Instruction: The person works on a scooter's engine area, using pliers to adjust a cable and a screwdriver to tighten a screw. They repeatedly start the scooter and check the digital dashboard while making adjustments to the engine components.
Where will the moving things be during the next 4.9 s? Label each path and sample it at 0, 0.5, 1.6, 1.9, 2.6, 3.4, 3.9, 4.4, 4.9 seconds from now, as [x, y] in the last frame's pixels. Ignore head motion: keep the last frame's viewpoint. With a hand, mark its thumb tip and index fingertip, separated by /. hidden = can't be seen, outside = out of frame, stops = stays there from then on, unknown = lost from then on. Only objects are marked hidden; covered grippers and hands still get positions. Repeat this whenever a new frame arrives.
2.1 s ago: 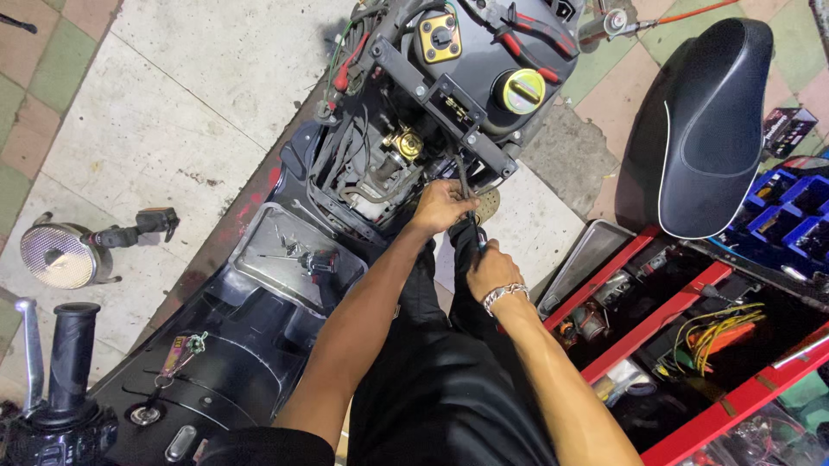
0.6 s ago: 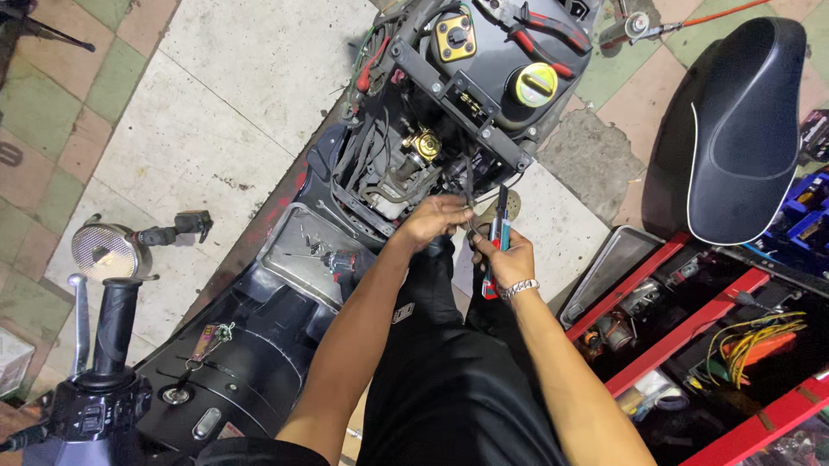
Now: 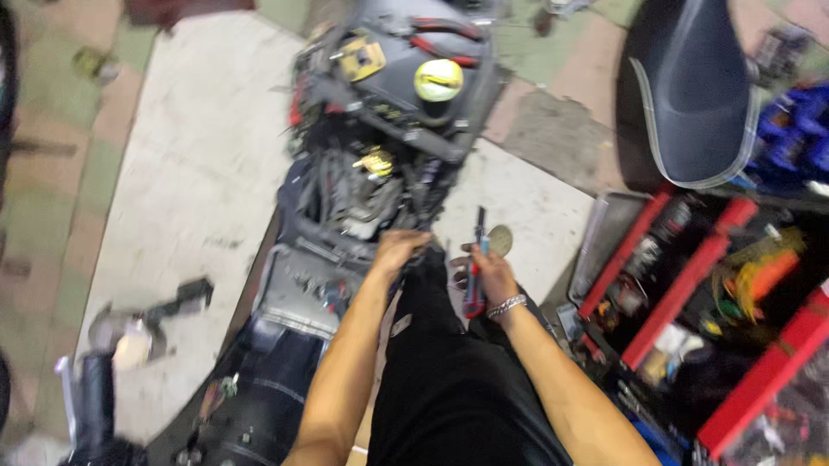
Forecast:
red and blue utility knife: [477, 263] [620, 310] hidden hidden hidden hidden hidden hidden hidden
thin black rubber hose: hidden hidden hidden hidden [371, 205] [382, 199] [377, 196] [379, 197] [389, 202]
left hand: [427, 235]/[428, 235] [507, 256]/[505, 258] [403, 224]/[404, 225] [392, 216]/[380, 206] [372, 206]/[370, 204] [375, 195]/[374, 200] [370, 195]/[369, 199] [376, 197]/[375, 200] [378, 207]/[378, 205]
right hand: [475, 245]/[461, 250] [632, 307]/[633, 290] [509, 246]/[503, 232] [435, 234]/[430, 224] [375, 197]/[379, 196] [388, 198]/[394, 194] [383, 198]/[387, 193] [380, 195]/[381, 192] [388, 194]/[387, 188]

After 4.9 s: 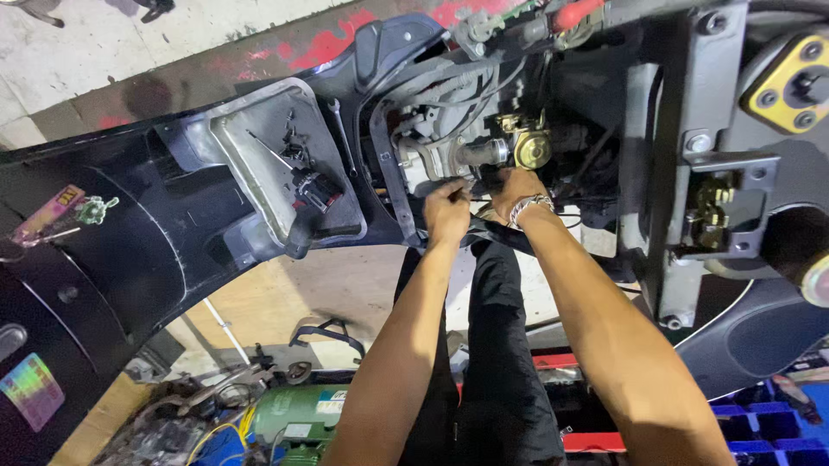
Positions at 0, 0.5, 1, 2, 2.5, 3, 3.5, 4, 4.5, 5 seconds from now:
left hand: [464, 187]/[464, 180] [353, 316]/[354, 304] [266, 424]/[266, 409] outside outside outside outside outside outside outside
right hand: [492, 191]/[494, 178] [307, 312]/[305, 284] [173, 219]/[175, 203] outside outside outside outside outside outside outside

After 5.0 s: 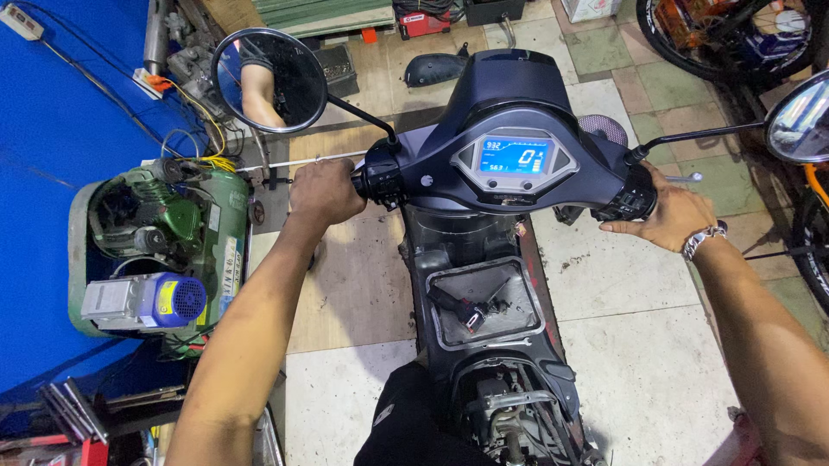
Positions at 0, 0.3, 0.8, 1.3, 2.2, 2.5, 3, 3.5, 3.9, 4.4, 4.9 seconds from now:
left hand: [355, 197]/[348, 184] [355, 197]/[347, 183] [362, 197]/[354, 132] [357, 200]/[353, 146] [351, 206]/[347, 157] [377, 268]/[352, 241] outside outside outside outside outside
right hand: [604, 236]/[648, 162] [603, 237]/[643, 161] [605, 246]/[640, 166] [615, 241]/[634, 169] [614, 234]/[619, 178] [636, 276]/[694, 243] outside outside outside outside outside

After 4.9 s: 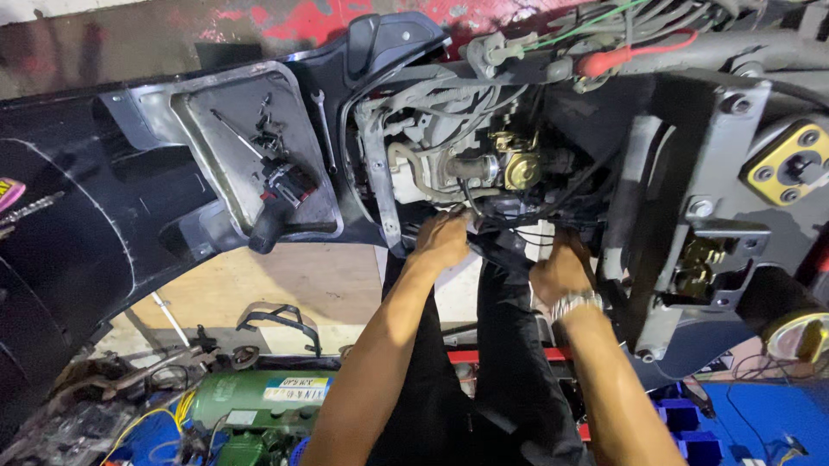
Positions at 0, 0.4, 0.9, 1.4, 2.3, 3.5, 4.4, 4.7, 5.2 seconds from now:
black throttle cable with metal elbow: [560, 207] [553, 209] [546, 214] [559, 206] [537, 181] [514, 147] [507, 154] [493, 156] [495, 153]
left hand: [459, 240]/[470, 210] [466, 225]/[474, 209] [465, 218]/[466, 216] [477, 233]/[468, 232] [513, 145]/[520, 143] [475, 138]/[477, 131] [476, 154]/[475, 147] [473, 152]/[468, 148] [472, 150]/[478, 156]
right hand: [546, 258]/[551, 235] [540, 226]/[541, 228] [553, 217]/[550, 216] [573, 215]/[567, 232] [527, 208]/[528, 198] [500, 144]/[506, 137] [489, 146]/[500, 142] [475, 145]/[486, 138] [476, 143]/[485, 131]

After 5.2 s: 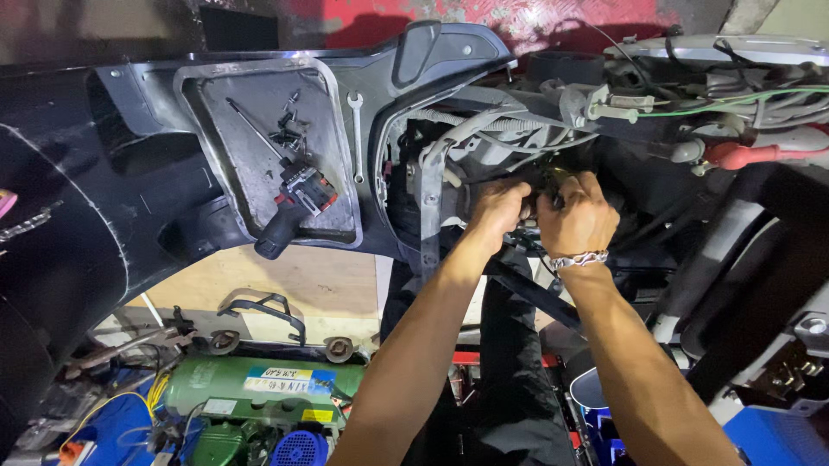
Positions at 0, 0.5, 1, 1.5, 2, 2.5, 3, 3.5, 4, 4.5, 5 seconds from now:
black throttle cable with metal elbow: [554, 198] [545, 175] [552, 160] [589, 174] [592, 179] [591, 180] [588, 178] [585, 179] [586, 182] [590, 192] [581, 196]
left hand: [527, 187]/[531, 194] [520, 181]/[520, 189] [518, 176]/[520, 182] [513, 272]/[509, 240] [499, 244]/[498, 251] [499, 246]/[497, 251] [494, 248]/[495, 255] [497, 251]/[495, 254] [496, 243]/[499, 246] [501, 247]/[500, 245] [495, 257]/[497, 251]
right hand: [544, 191]/[556, 180] [544, 179]/[546, 169] [544, 157]/[561, 151] [571, 173]/[586, 159] [582, 183]/[593, 172] [584, 186]/[598, 174] [584, 187]/[596, 178] [585, 186]/[595, 175] [585, 197]/[602, 190] [592, 216]/[603, 209] [533, 252]/[547, 256]

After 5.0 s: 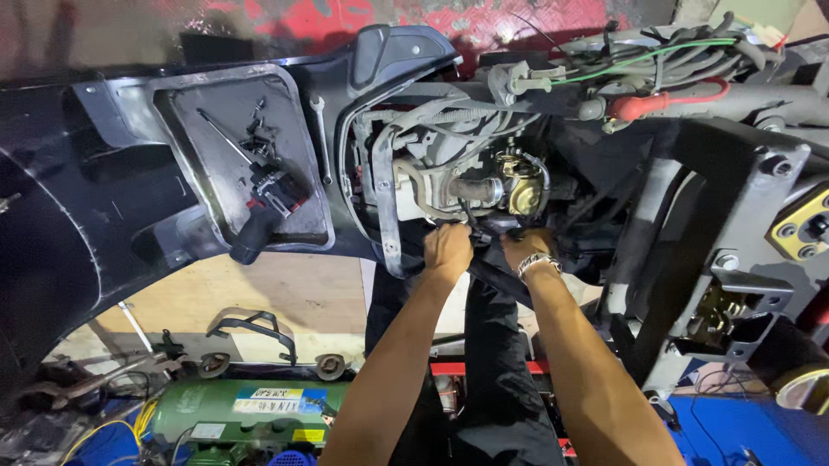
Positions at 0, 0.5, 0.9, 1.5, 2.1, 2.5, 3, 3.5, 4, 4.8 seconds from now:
black throttle cable with metal elbow: [540, 166] [540, 166] [540, 166] [540, 166] [540, 166] [552, 167] [544, 149] [541, 146] [541, 148] [541, 154]
left hand: [464, 242]/[465, 237] [466, 239]/[468, 234] [468, 231]/[467, 235] [474, 239]/[467, 236] [479, 247]/[472, 236] [481, 250]/[485, 242] [507, 171]/[499, 153] [528, 157]/[525, 146] [508, 155]/[508, 152] [536, 156]/[530, 148]
right hand: [501, 235]/[515, 240] [508, 236]/[518, 243] [516, 235]/[518, 235] [513, 237]/[514, 237] [514, 238]/[518, 235] [553, 189]/[582, 177] [552, 139]/[556, 141] [549, 138]/[554, 138] [546, 137]/[555, 135] [560, 151]/[581, 146]

